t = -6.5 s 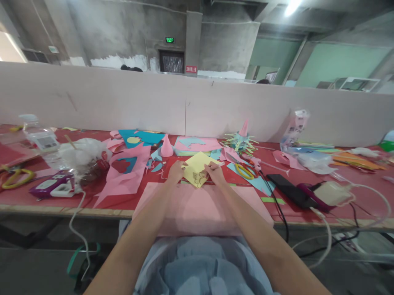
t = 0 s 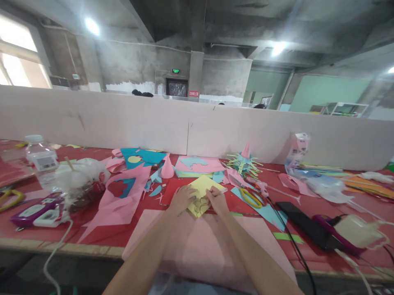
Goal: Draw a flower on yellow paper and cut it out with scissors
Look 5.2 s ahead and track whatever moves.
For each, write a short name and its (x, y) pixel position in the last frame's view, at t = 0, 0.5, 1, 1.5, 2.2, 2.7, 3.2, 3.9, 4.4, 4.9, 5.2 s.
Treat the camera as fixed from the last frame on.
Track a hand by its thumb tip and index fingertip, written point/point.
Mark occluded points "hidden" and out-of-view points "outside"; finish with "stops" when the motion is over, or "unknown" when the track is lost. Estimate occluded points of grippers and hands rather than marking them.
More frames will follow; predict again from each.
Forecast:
thin pencil: (215, 193) (215, 193) (220, 191) (217, 193) (218, 192) (229, 189) (226, 192) (217, 194) stops
right hand: (206, 190)/(210, 197) (206, 191)/(210, 197) (211, 187)/(214, 196) (208, 189)/(212, 197) (210, 190)/(214, 196) (223, 185)/(222, 190) (221, 186)/(221, 192) (206, 191)/(210, 198) stops

